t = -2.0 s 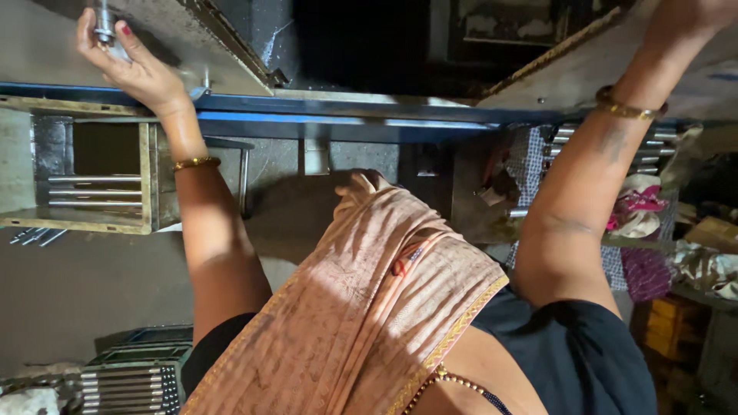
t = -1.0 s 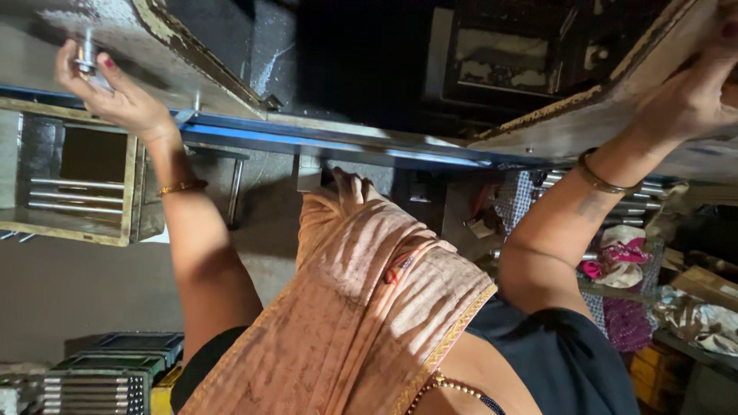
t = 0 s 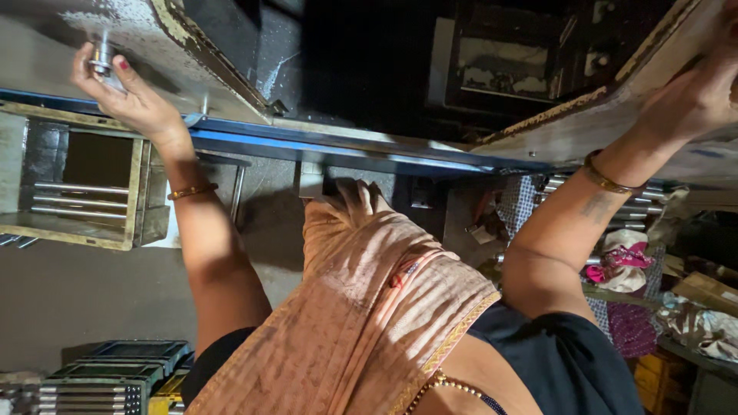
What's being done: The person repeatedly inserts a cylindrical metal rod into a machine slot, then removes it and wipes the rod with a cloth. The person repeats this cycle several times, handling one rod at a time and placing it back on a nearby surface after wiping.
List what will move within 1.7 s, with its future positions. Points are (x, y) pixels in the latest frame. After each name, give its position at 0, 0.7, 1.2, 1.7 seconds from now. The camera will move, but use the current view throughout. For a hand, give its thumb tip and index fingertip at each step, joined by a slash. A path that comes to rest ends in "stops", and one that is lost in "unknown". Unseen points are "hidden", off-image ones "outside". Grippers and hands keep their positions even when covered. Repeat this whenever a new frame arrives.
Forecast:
beige sliding machine door with chrome handle: (133, 60) (134, 60) (112, 49) (109, 57)
right hand: (737, 40)/(723, 19) (732, 45)/(732, 12) (735, 28)/(708, 31) (730, 17)/(702, 28)

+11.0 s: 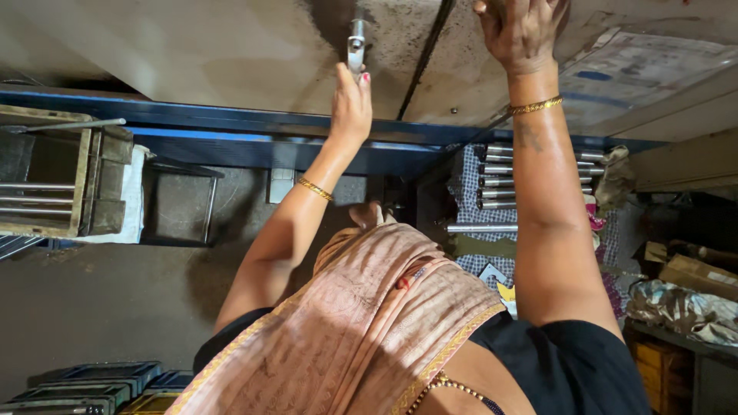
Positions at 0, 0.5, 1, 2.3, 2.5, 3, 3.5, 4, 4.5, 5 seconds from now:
beige sliding machine door with chrome handle: (277, 52) (277, 66) (255, 92) (305, 78) (299, 80) (301, 61) (301, 45) (289, 109) stops
beige sliding machine door panel: (479, 69) (475, 85) (470, 109) stops
beige rag with pink floral border: (595, 217) (595, 217) (595, 217) (574, 225) (577, 219) (575, 219) (605, 201) (550, 202) (438, 205) (465, 205)
left hand: (364, 77)/(348, 62) (376, 67)/(357, 48) (394, 61)/(374, 36) (334, 53)/(290, 22) (326, 55)/(281, 24) (320, 63)/(281, 35) (331, 70)/(290, 41) (397, 162)/(394, 142) (442, 186)/(457, 165) (430, 192)/(445, 178)

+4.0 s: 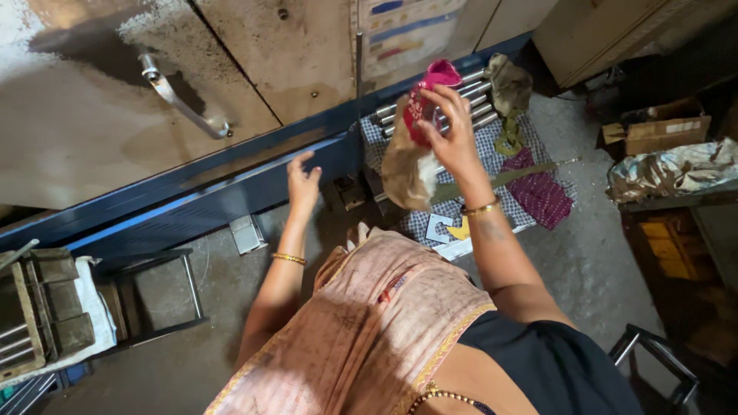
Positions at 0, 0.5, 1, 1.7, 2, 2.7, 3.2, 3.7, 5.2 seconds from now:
beige rag with pink floral border: (415, 133) (308, 182) (351, 171) (334, 171) (346, 165) (350, 150) (311, 175) (312, 200) (233, 251)
shiny steel tube: (438, 172) (438, 172) (438, 172) (438, 172) (438, 172) (438, 172) (438, 172) (427, 177) (202, 288)
left hand: (318, 164)/(307, 147) (360, 166)/(367, 141) (354, 176)/(364, 158) (345, 164)/(361, 160) (338, 151)/(363, 142) (340, 139)/(362, 142) (285, 177)/(302, 159) (286, 188)/(318, 173) (242, 209)/(250, 207)
right hand: (420, 126)/(425, 92) (324, 233)/(288, 204) (389, 146)/(370, 101) (348, 178)/(324, 132) (382, 139)/(370, 107) (346, 196)/(349, 163) (399, 179)/(397, 190) (396, 171)/(394, 179) (309, 239)/(301, 227)

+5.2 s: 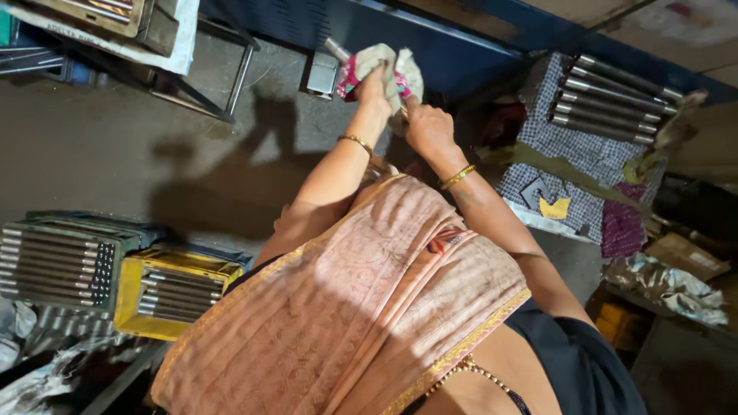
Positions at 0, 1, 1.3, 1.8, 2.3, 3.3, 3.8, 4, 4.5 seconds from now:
beige rag with pink floral border: (381, 75) (329, 23) (342, 14) (327, 21) (406, 57) (416, 120) (416, 114) (430, 151) (433, 126)
shiny steel tube: (375, 83) (381, 91) (381, 97) (418, 54) (418, 52) hidden (493, 54) (490, 68) (509, 40)
left hand: (382, 45)/(384, 50) outside outside outside (446, 63)/(453, 49) (376, 96)/(389, 66) (354, 15)/(364, 43) (362, 15)/(374, 44) (369, 3)/(371, 36)
right hand: (413, 120)/(415, 105) (435, 143)/(439, 128) (423, 161)/(431, 145) (441, 151)/(455, 136) (538, 109)/(493, 74) (419, 140)/(431, 122) (412, 149)/(427, 116) (436, 160)/(414, 127) (415, 159)/(442, 139)

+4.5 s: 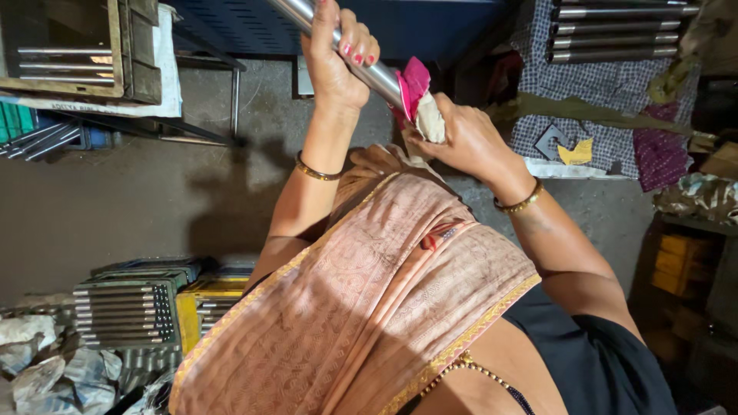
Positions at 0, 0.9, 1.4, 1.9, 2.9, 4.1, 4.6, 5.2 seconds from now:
beige rag with pink floral border: (420, 104) (467, 29) (568, 42) (637, 51) (653, 27) stops
shiny steel tube: (352, 55) (432, 81) (469, 64) (490, 32) outside outside outside outside
cleaning rod wrapped in olive cloth: (594, 114) (594, 114) (594, 114) (594, 114) (671, 81) (561, 36) (580, 47) (557, 88)
left hand: outside/(334, 30) (463, 89)/(442, 93) (478, 91)/(457, 87) (516, 42)/(494, 50) outside outside outside outside
right hand: (411, 142)/(434, 114) (481, 21)/(485, 5) unknown

